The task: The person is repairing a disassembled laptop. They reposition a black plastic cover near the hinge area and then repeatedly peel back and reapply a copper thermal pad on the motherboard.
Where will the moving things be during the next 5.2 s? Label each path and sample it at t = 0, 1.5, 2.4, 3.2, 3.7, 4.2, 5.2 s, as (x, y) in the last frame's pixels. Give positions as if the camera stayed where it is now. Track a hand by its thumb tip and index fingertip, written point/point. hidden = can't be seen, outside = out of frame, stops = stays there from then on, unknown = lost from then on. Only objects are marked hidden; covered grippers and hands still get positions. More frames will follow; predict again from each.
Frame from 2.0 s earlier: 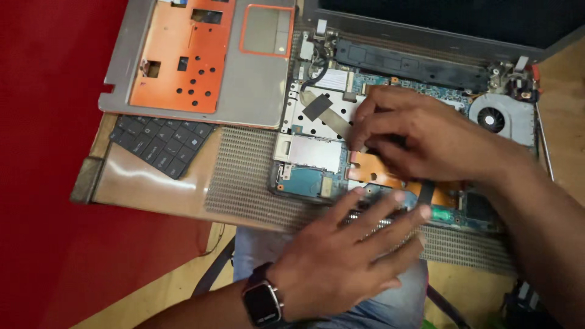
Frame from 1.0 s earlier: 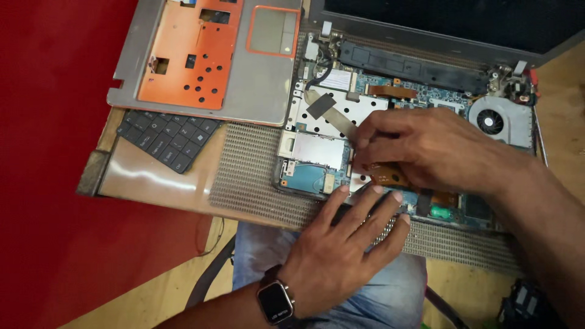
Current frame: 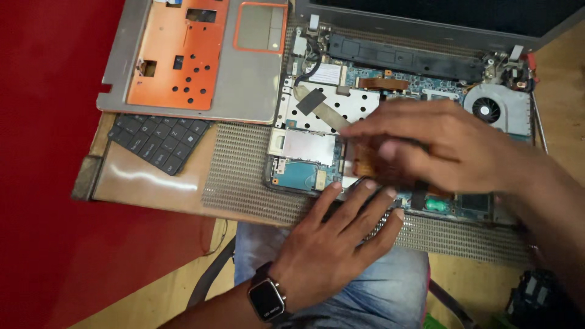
left hand: (378, 234)/(398, 214) (385, 239)/(386, 220) stops
right hand: (383, 145)/(341, 127) (356, 177)/(361, 160) (360, 178)/(364, 155) (361, 179)/(368, 157) (362, 176)/(373, 160) stops

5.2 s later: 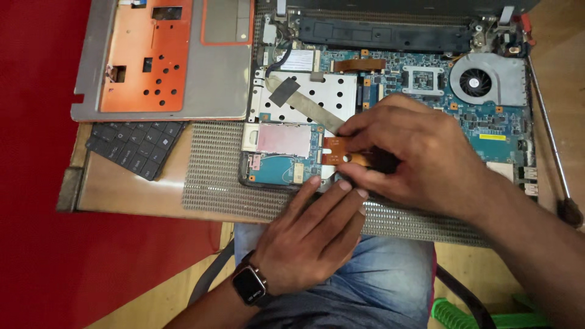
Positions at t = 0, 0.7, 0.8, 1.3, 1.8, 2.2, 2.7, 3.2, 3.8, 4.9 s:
wide copper-orange flex ribbon cable: (340, 152) (341, 148) (340, 148) (337, 150) (334, 154) (334, 152) (334, 150) (334, 151) (343, 152) (326, 149)
left hand: (359, 234)/(364, 214) (360, 234)/(363, 214) (359, 236)/(363, 214) (359, 238)/(362, 213) (355, 236)/(362, 216) (313, 197)/(300, 163) (316, 196)/(301, 149) (315, 196)/(302, 149) (320, 196)/(306, 143) (313, 192)/(296, 143)
right hand: (334, 170)/(344, 150) (332, 168)/(345, 151) (333, 168)/(347, 152) (330, 169)/(340, 158) (331, 180)/(334, 156) (348, 171)/(333, 153) (350, 173)/(346, 150) (342, 170)/(341, 154) (353, 182)/(351, 148) (331, 216)/(329, 138)

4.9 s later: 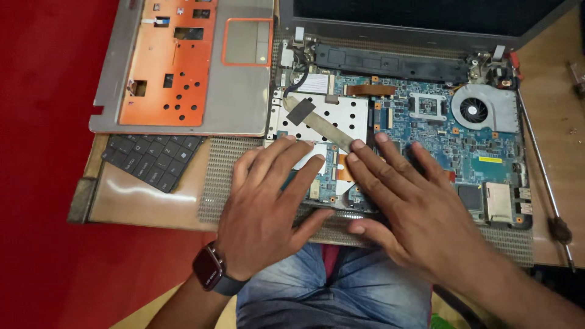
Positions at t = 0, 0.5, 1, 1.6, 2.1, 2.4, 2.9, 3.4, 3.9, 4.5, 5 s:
wide copper-orange flex ribbon cable: (346, 167) (346, 167) (380, 163) (374, 165) (372, 169) (368, 171) (352, 168) (354, 169) (356, 171) (350, 175) (350, 176)
left hand: (334, 208)/(320, 160) (334, 207)/(320, 162) (340, 213)/(325, 152) (327, 219)/(339, 156) (328, 221)/(341, 146) (324, 219)/(342, 157) (317, 221)/(337, 146) (325, 216)/(378, 154) (323, 215)/(353, 170) (319, 214)/(344, 175) (320, 218)/(353, 176)
right hand: (349, 231)/(348, 157) (355, 238)/(352, 169) (346, 241)/(345, 173) (341, 242)/(352, 165) (368, 208)/(383, 145) (358, 212)/(376, 149) (359, 182)/(360, 167) (362, 183)/(366, 175) stops

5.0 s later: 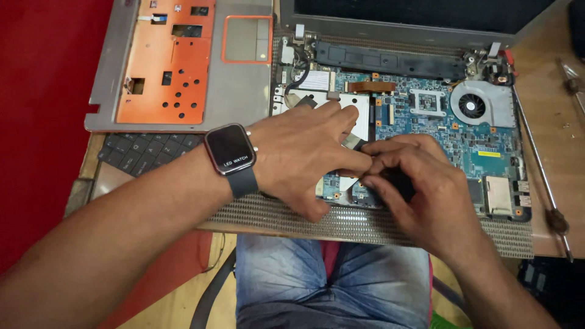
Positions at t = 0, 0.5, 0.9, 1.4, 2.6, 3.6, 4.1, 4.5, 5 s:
wide copper-orange flex ribbon cable: (353, 173) (357, 165) (357, 164) (358, 165) (365, 159) (364, 154) (373, 164) (374, 166) (368, 156)
left hand: (324, 215)/(355, 173) (328, 213)/(348, 151) (326, 206)/(331, 157) (325, 208)/(332, 157) (332, 210)/(338, 142) (333, 208)/(322, 153) (330, 208)/(321, 151) (330, 208)/(321, 152) (320, 145)/(331, 129)
right hand: (364, 180)/(372, 171) (366, 178)/(372, 171) (369, 177)/(374, 169) (371, 176)/(372, 165) (356, 196)/(357, 147) (356, 167)/(345, 147) (366, 173)/(338, 162) (366, 172)/(337, 165) (349, 164)/(350, 156)

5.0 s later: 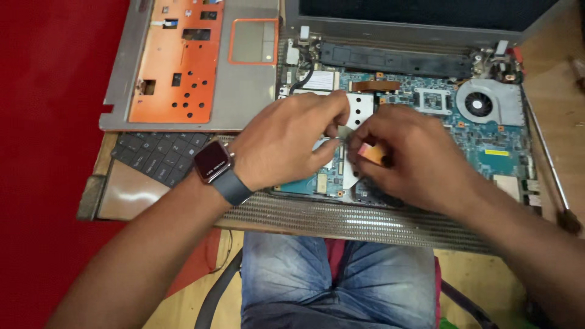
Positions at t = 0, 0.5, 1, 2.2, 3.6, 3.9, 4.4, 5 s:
wide copper-orange flex ribbon cable: (373, 154) (374, 155) (370, 158) (396, 161) (376, 164) (375, 161) (368, 164) (360, 157)
left hand: (325, 142)/(336, 126) (326, 137)/(331, 124) (327, 138)/(331, 125) (324, 144)/(333, 137) stops
right hand: (354, 162)/(355, 153) (347, 163)/(351, 151) (351, 164)/(350, 154) (397, 169)/(368, 131) (358, 172)/(346, 164) (359, 172)/(344, 163) (356, 171)/(346, 162) (362, 175)/(350, 148)

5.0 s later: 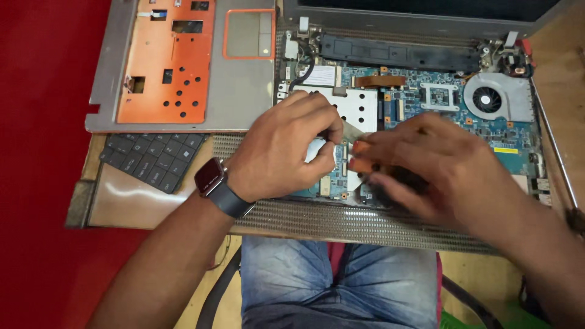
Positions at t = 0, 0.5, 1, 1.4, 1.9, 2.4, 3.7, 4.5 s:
left hand: (324, 145)/(331, 140) (325, 144)/(330, 140) (324, 145)/(330, 142) (326, 143)/(331, 140) (323, 145)/(330, 141) (323, 143)/(330, 142) (324, 144)/(331, 143) (333, 147)/(345, 144)
right hand: (367, 180)/(353, 152) (363, 180)/(362, 156) (357, 175)/(360, 157) (357, 176)/(360, 158) (356, 182)/(359, 160) (355, 181)/(361, 162) (352, 181)/(360, 163) (376, 177)/(381, 169)

